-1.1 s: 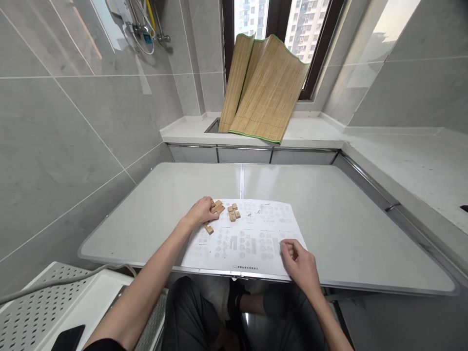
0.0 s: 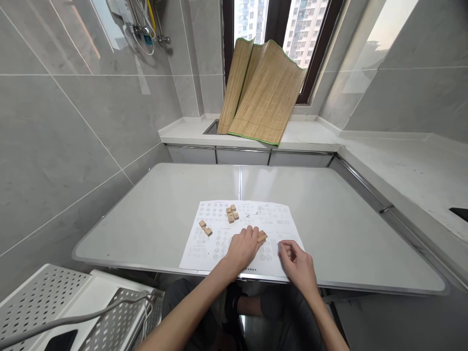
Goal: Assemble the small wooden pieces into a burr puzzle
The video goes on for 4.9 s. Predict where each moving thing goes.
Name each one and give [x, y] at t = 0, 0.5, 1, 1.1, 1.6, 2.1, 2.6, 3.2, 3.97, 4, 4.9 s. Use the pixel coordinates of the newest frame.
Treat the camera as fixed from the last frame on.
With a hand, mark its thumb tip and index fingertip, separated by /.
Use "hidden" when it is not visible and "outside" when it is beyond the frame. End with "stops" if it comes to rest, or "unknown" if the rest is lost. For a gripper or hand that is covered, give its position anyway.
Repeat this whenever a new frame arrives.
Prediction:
flat brown wooden piece with slot and side notch: [260, 239] [258, 248] [247, 250] [247, 250] [236, 242] [231, 240] [230, 241] [232, 241] [239, 239] [239, 238] [237, 236]
flat brown wooden piece with closed slot: [261, 235] [264, 238] [259, 240] [259, 240] [259, 240] [255, 244] [255, 238] [254, 241] stops
flat brown wooden piece with slot and side notch: [262, 240] [270, 248] [264, 250] [264, 250] [264, 250] [264, 250] [264, 250] [264, 250] [265, 248] [265, 248] [270, 239]
left hand: [262, 241]/[257, 236] [274, 254]/[260, 232] [252, 253]/[245, 248] [250, 253]/[243, 249] [233, 244]/[236, 254] [225, 242]/[231, 250] [224, 243]/[230, 253] [227, 244]/[232, 251] [236, 241]/[235, 239] [237, 240]/[236, 239] [245, 231]/[241, 226]
right hand: [281, 246]/[280, 247] [281, 245]/[279, 247] [280, 245]/[279, 248] [280, 245]/[279, 248] [280, 247]/[279, 248] [265, 243]/[261, 238] [260, 239]/[261, 236] [265, 255]/[265, 247] [272, 256]/[272, 251] [272, 257]/[272, 251] [277, 246]/[278, 243]

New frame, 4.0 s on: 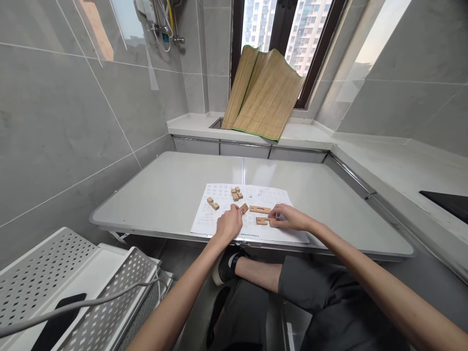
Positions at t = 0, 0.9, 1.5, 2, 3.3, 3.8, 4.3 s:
flat brown wooden piece with closed slot: [260, 209] [260, 209] [268, 208] [260, 196] [265, 192] [267, 194] [262, 195]
flat brown wooden piece with slot and side notch: [264, 221] [269, 212] [276, 200] [268, 203] [270, 203] [262, 196] [258, 194]
left hand: [240, 210]/[238, 211] [247, 203]/[243, 200] [264, 211]/[261, 209] [259, 202]/[262, 201] [261, 198]/[267, 191] [262, 204]/[270, 195] [257, 206]/[260, 202]
right hand: [271, 225]/[271, 222] [275, 213]/[276, 213] [282, 203]/[283, 205] [271, 207]/[271, 212] [270, 204]/[269, 210] [266, 198]/[265, 206] [262, 199]/[260, 203]

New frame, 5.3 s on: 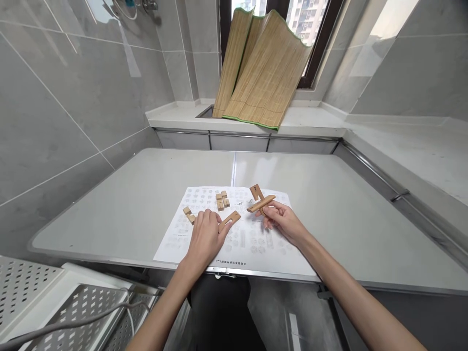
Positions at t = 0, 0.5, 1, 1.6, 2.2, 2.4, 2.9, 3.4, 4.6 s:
flat brown wooden piece with slot and side notch: [230, 220] [240, 212] [260, 197] [263, 198] [263, 205] [263, 207] [263, 207] [279, 192] [282, 197]
flat brown wooden piece with closed slot: [261, 204] [264, 199] [265, 197] [261, 202] [257, 207] [257, 208] [251, 207] [285, 193] [288, 197]
flat brown wooden piece with slot and side notch: [258, 196] [262, 191] [263, 189] [259, 189] [254, 199] [255, 200] [257, 209] [278, 194] [279, 199]
left hand: [231, 221]/[222, 225] [236, 214]/[237, 222] [256, 198]/[265, 196] [258, 196]/[263, 196] [256, 203]/[254, 210] [255, 202]/[251, 210] [253, 201]/[253, 209] [252, 202]/[250, 205] [239, 201]/[239, 204]
right hand: [263, 208]/[260, 210] [268, 203]/[263, 206] [270, 203]/[265, 205] [269, 204]/[266, 209] [265, 212]/[261, 220] [263, 216]/[262, 225] [263, 221]/[258, 228] [276, 199]/[278, 197] [265, 207]/[264, 209]

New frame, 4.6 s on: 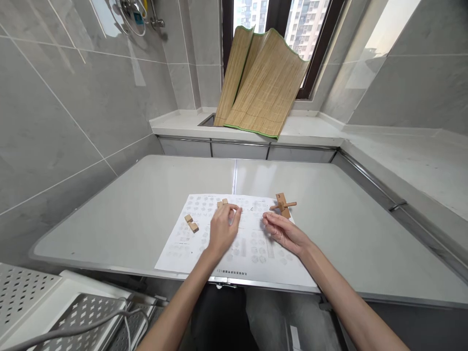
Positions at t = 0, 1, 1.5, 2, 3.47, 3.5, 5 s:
pale notched wooden block: [192, 223] hidden hidden hidden [233, 244] [233, 244] [224, 273]
pale notched wooden block: [219, 204] [208, 221] [223, 234] [240, 249] [244, 244] [244, 244] [233, 270]
pale notched wooden block: [225, 202] [225, 202] [217, 224] [246, 248] [257, 244] [257, 244] [233, 262]
left hand: [241, 210]/[240, 213] [217, 228]/[213, 213] [229, 231]/[225, 211] [258, 259]/[255, 231] [248, 263]/[238, 233] [249, 264]/[240, 231] [245, 297]/[234, 256]
right hand: [266, 217]/[265, 218] [268, 221]/[266, 221] [266, 223]/[263, 222] [264, 225]/[260, 224] [262, 252]/[260, 242] [262, 252]/[260, 242] [240, 263]/[242, 258]

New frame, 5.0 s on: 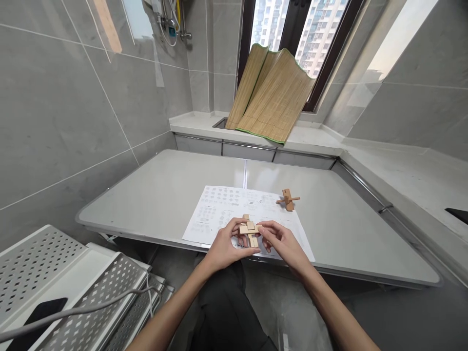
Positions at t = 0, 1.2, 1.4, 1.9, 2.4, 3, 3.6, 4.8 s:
pale notched wooden block: [244, 234] [234, 222] [234, 225] [234, 227] [239, 229] [244, 230] [248, 230] [250, 234]
pale notched wooden block: [251, 234] [239, 226] [239, 229] [240, 232] [244, 235] [250, 235] [253, 236] [255, 235]
pale notched wooden block: [251, 227] [240, 219] [241, 222] [241, 225] [246, 227] [251, 227] [253, 228] [258, 232]
left hand: [261, 252]/[250, 226] [242, 236]/[239, 217] [242, 237]/[241, 220] [245, 244]/[241, 222] [248, 244]/[248, 223] [252, 230]/[251, 224] [263, 250]/[257, 226] [259, 250]/[260, 221]
right hand: [258, 227]/[256, 228] [245, 221]/[250, 228] [245, 226]/[248, 230] [246, 227]/[250, 232] [252, 228]/[254, 232] [258, 231]/[260, 234] [259, 232]/[260, 236] [264, 234]/[261, 246]

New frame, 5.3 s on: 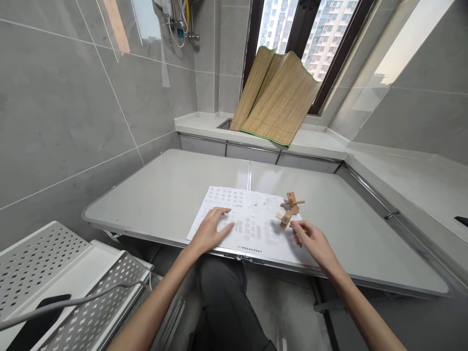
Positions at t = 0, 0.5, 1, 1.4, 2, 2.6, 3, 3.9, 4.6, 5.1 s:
flat brown wooden piece with slot and side notch: [292, 202] [292, 202] [292, 202] [292, 202] [292, 202] [292, 202] [291, 203] [250, 219] [248, 221] [231, 221]
flat brown wooden piece with closed slot: [298, 203] [298, 203] [298, 203] [298, 203] [298, 203] [298, 203] [295, 204] [253, 215] [250, 218] [230, 218]
flat brown wooden piece with slot and side notch: [289, 205] [289, 205] [289, 205] [289, 205] [289, 205] [289, 205] [287, 203] [245, 219] [242, 221] [223, 221]
pale notched wooden block: [283, 219] [294, 220] stops
pale notched wooden block: [286, 220] [297, 220] stops
pale notched wooden block: [288, 216] [302, 217] stops
left hand: [233, 224]/[233, 212] [211, 217]/[209, 211] [211, 216]/[210, 210] [211, 217]/[209, 211] [210, 215]/[208, 210] [206, 214]/[209, 211] [204, 214]/[209, 212] [262, 238]/[253, 205] [260, 242]/[249, 206] [237, 237]/[230, 204]
right hand: [292, 222]/[291, 231] [301, 222]/[304, 236] [302, 222]/[306, 238] [302, 224]/[308, 240] [302, 222]/[306, 239] [311, 212]/[313, 224] [296, 198]/[297, 204] [258, 210]/[254, 217] [254, 215]/[252, 217] [234, 215]/[236, 217]

